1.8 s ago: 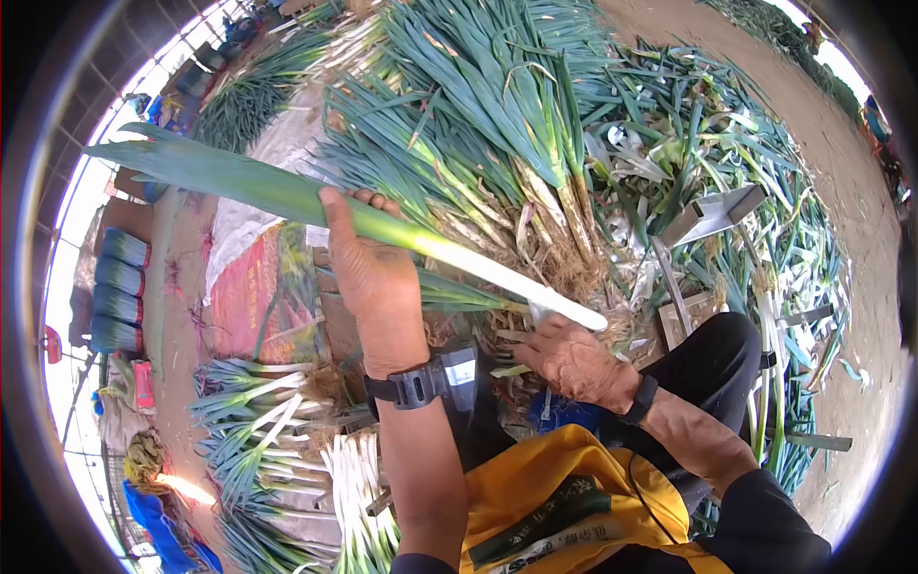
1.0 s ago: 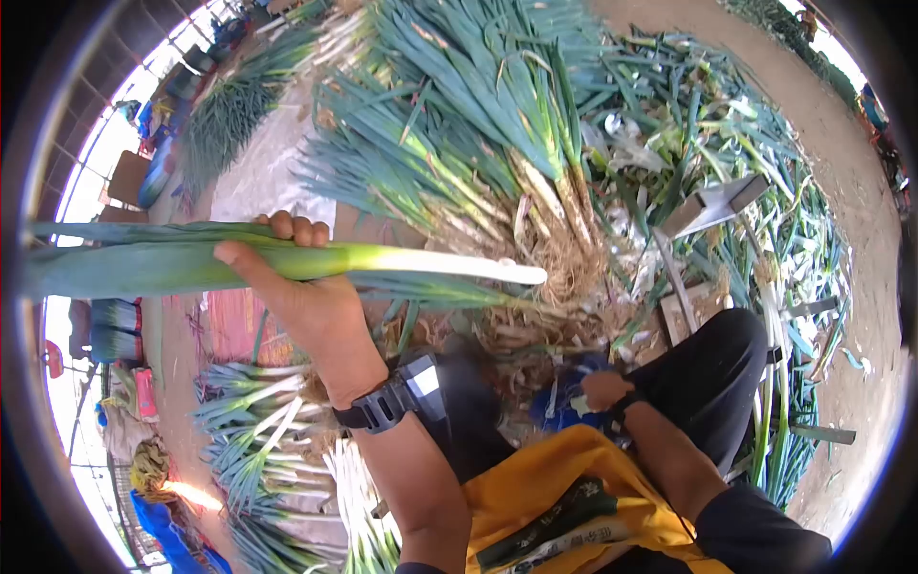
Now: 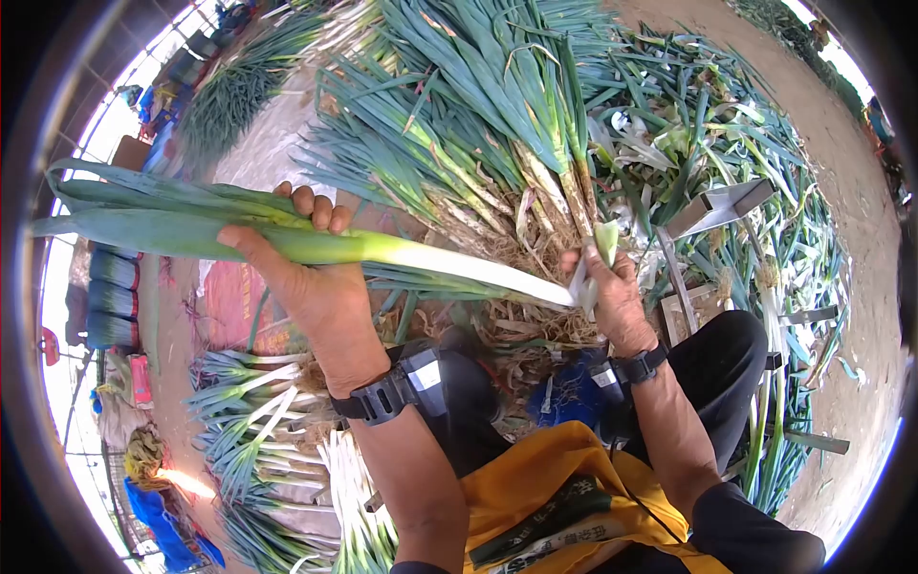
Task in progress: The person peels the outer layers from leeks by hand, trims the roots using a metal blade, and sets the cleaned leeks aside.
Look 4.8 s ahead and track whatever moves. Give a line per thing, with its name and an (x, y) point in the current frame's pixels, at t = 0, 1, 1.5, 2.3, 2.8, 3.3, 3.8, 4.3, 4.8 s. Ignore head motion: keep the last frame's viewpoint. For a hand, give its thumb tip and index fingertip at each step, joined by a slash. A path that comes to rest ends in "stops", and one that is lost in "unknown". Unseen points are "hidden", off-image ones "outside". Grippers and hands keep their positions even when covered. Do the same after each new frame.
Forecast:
leek with long white stalk: (330, 247) (347, 258) (337, 262) (335, 247) (336, 245) (340, 244) (339, 244) (330, 237) (328, 237)
pale leek peel: (597, 261) (554, 336) (569, 318) (607, 320) (582, 343) (578, 348) (582, 350) (565, 377) (748, 200)
left hand: (218, 240)/(290, 191) (209, 276)/(308, 167) (201, 284)/(300, 170) (256, 215)/(311, 177) (262, 215)/(321, 180) (270, 212)/(327, 186) (278, 216)/(328, 200) (280, 215)/(322, 203) (269, 212)/(326, 185)
right hand: (583, 251)/(579, 245) (559, 354)/(547, 337) (548, 344)/(546, 331) (583, 351)/(586, 328) (583, 342)/(578, 322) (583, 353)/(574, 331) (583, 344)/(583, 331) (600, 371)/(580, 351) (756, 229)/(761, 198)

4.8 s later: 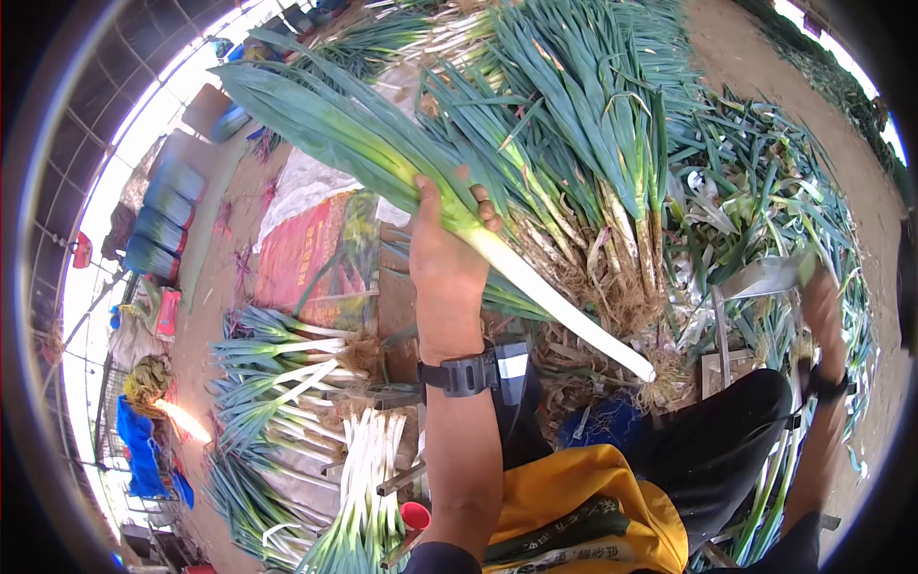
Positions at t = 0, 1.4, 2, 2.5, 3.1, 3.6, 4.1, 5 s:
leek with long white stalk: (456, 220) (561, 227) (525, 217) (535, 229) (574, 245) (580, 246) (590, 253) (594, 253)
long green leek leaf: hidden (550, 129) (805, 237) (903, 263) hidden hidden hidden hidden
left hand: (409, 181)/(463, 174) (564, 189)/(573, 177) (513, 174)/(530, 181) (496, 171)/(534, 172) (522, 175)/(578, 185) (525, 177)/(587, 190) (536, 178)/(600, 196) (517, 179)/(604, 211)
right hand: (799, 297)/(807, 269) (584, 269)/(587, 246) (684, 370)/(699, 347) (878, 306)/(885, 291) (629, 351)/(622, 331) (633, 353)/(619, 334) (631, 339)/(618, 320) (632, 326)/(619, 316)

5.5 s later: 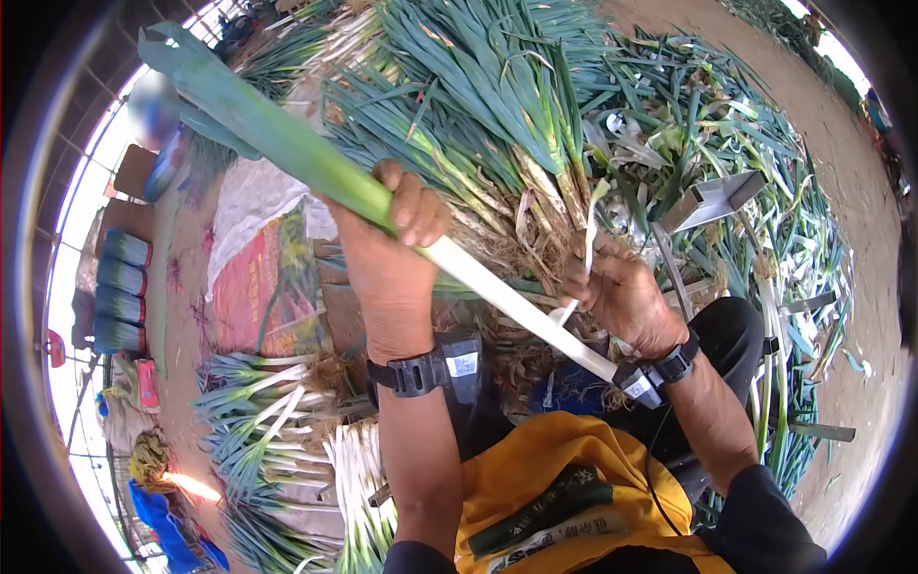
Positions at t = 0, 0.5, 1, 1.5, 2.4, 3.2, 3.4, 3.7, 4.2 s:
leek with long white stalk: (402, 227) (330, 281) (370, 224) (382, 222) (389, 223) (397, 227) stops
thin white strip of leek skin: (588, 251) (803, 277) hidden hidden hidden hidden hidden hidden hidden
left hand: (313, 183)/(386, 184) (243, 249)/(255, 242) (286, 203)/(349, 182) (298, 203)/(362, 179) (301, 202)/(373, 183) (307, 202)/(378, 186) stops
right hand: (593, 254)/(581, 246) (821, 228)/(818, 221) (648, 327)/(651, 279) (553, 325)/(558, 302) (551, 343)/(562, 325) (511, 312)/(505, 289) (505, 301)/(504, 280) (507, 297)/(506, 287) (516, 297)/(516, 283)

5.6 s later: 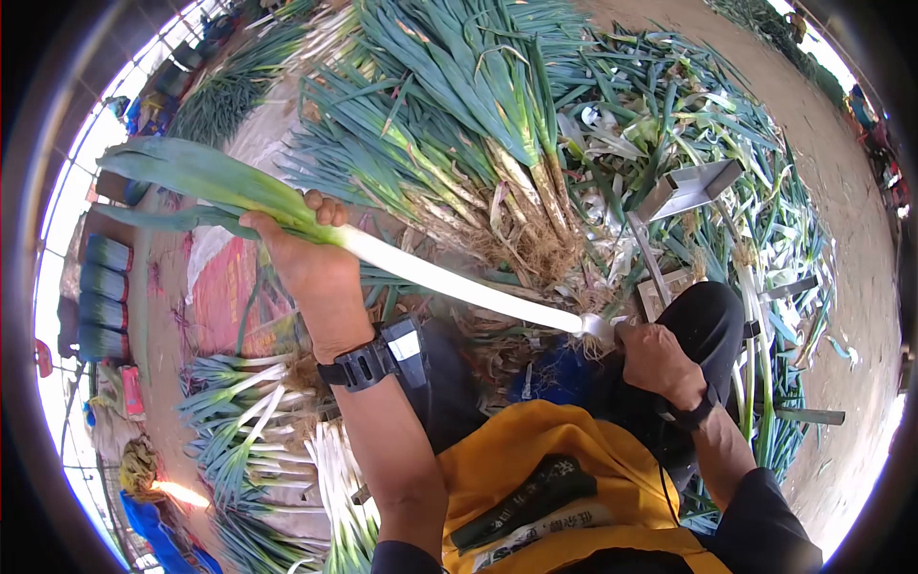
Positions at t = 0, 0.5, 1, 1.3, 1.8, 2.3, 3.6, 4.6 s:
leek with long white stalk: (337, 234) (315, 241) (313, 239) (311, 236) (444, 171) (673, 138) hidden hidden
left hand: (237, 218)/(290, 191) (219, 235)/(264, 207) (220, 233)/(268, 206) (211, 254)/(257, 207) (343, 164)/(396, 141) (518, 159)/(541, 156) (428, 139)/(468, 151) (329, 145)/(368, 139)
right hand: (632, 351)/(627, 340) (568, 335)/(573, 308) (610, 293)/(607, 291) (553, 347)/(554, 339) (509, 191)/(497, 170) (730, 157)/(714, 130) (707, 236)/(704, 222) (507, 218)/(505, 219)

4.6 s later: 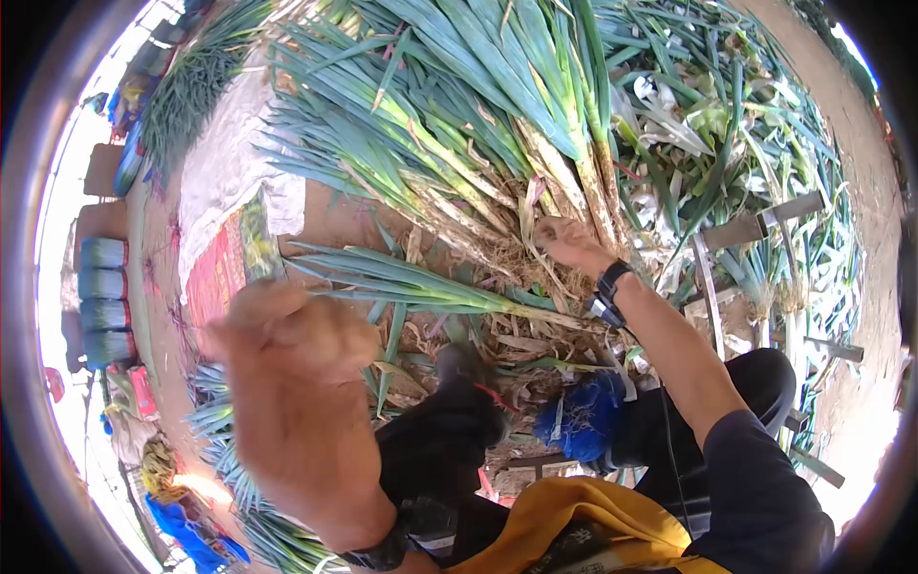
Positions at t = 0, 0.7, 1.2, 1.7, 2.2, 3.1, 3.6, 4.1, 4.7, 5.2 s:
leek with spreading green leaves: (402, 201) (440, 211) (452, 232) (398, 464) outside outside outside (337, 492) (340, 414) (260, 361)
pair of outer leek leaves: hidden hidden hidden hidden hidden (422, 345) (458, 446) (673, 507) (637, 431) (479, 317)
left hand: (218, 339)/(296, 311) (117, 441)/(113, 329) (122, 469)/(105, 334) (207, 403)/(263, 341) (216, 437)/(224, 359) (309, 457)/(302, 340) (322, 417)/(321, 344) (247, 412)/(328, 359) (183, 439)/(255, 394) (142, 451)/(174, 402)
right hand: (546, 236)/(543, 234) (496, 231)/(506, 221) (495, 287)/(510, 257) (556, 450)/(538, 403) (593, 519)/(575, 482) (461, 485)/(456, 418) (464, 528)/(465, 488) (503, 533)/(494, 535) (560, 506)/(558, 500) (548, 426)/(553, 407)

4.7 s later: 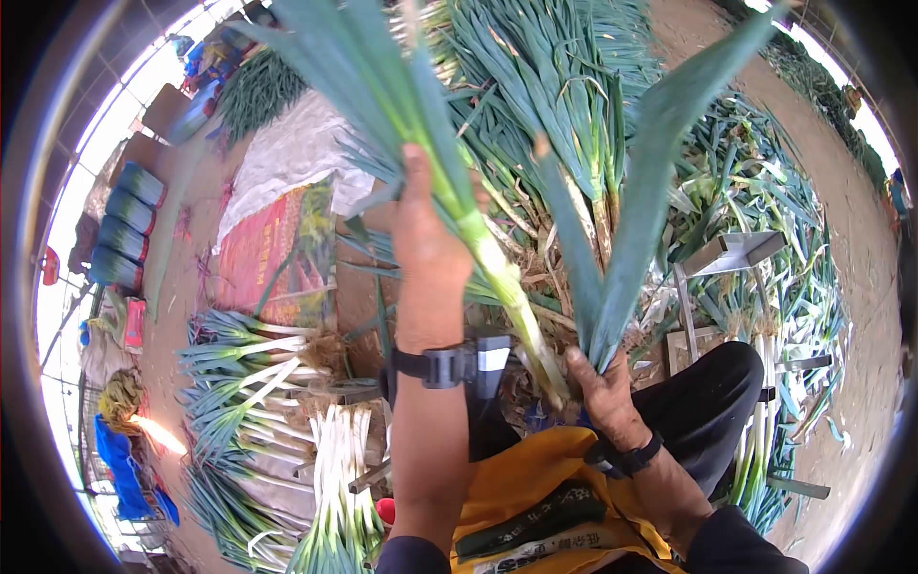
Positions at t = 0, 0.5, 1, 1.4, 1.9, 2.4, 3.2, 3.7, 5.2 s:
leek with spreading green leaves: (462, 215) (396, 205) (361, 208) (402, 199) (454, 195) (460, 205) (490, 180) (479, 205) (429, 216)
pair of outer leek leaves: (620, 280) (512, 272) (597, 367) (712, 60) hidden hidden hidden hidden hidden
long green leek leaf: hidden hidden hidden hidden hidden hidden (366, 280) (492, 363) (513, 388)
left hand: (415, 150)/(453, 161) (334, 166)/(377, 161) (286, 185)/(330, 168) (338, 162)/(382, 150) (410, 158)/(433, 148) (426, 168)/(445, 171) (467, 183)/(470, 165) (459, 169)/(459, 159) (337, 165)/(400, 163)
right hand: (570, 351)/(567, 356) (549, 371)/(554, 360) (603, 356)/(607, 353) (718, 179)/(731, 152) (528, 276)/(542, 259) (543, 279)/(549, 263) (567, 288)/(568, 262) (568, 309)/(573, 287) (563, 360)/(564, 350)

